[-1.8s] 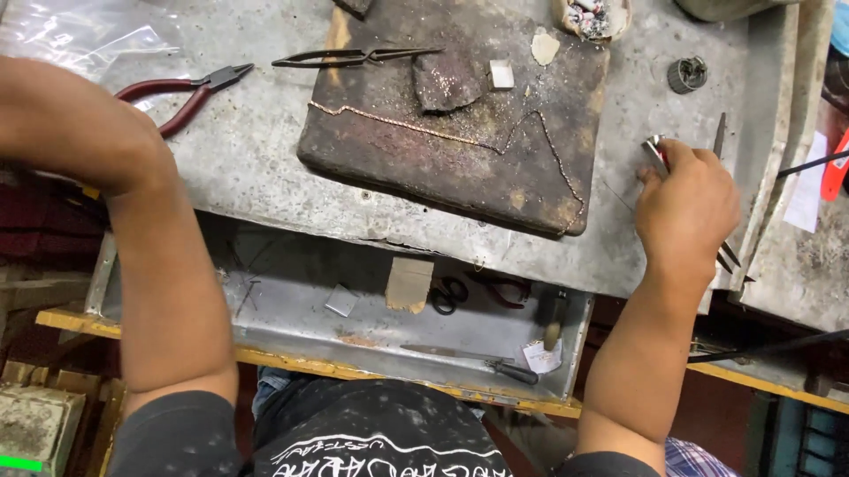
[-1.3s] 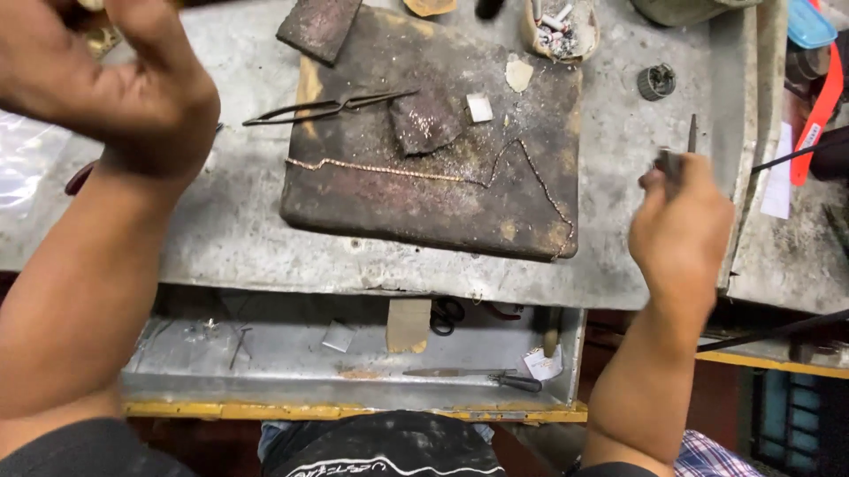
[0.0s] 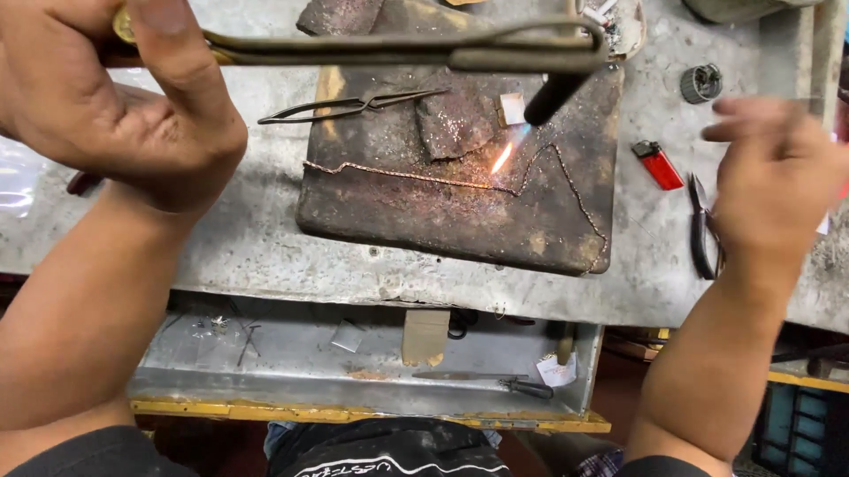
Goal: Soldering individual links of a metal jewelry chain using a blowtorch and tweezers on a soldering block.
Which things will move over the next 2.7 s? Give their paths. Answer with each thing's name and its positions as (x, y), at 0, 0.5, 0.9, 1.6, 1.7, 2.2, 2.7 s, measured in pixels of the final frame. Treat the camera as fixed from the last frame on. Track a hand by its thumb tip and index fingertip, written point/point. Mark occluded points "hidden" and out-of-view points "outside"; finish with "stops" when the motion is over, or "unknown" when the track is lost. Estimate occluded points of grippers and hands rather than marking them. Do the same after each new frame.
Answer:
metal blowtorch with black nozzle: (365, 50) (409, 91) (475, 92) (562, 94) (557, 94) (557, 99) (397, 113)
long silver tweezers: hidden (664, 129) (618, 165) (611, 176) (610, 174) (605, 174) (612, 171)
left hand: outside/(148, 59) (225, 35)/(221, 53) unknown
right hand: (712, 124)/(709, 134) (641, 125)/(661, 107) (622, 146)/(641, 135) (615, 160)/(630, 149) (612, 160)/(629, 150) (611, 160)/(627, 146) (620, 154)/(635, 141)

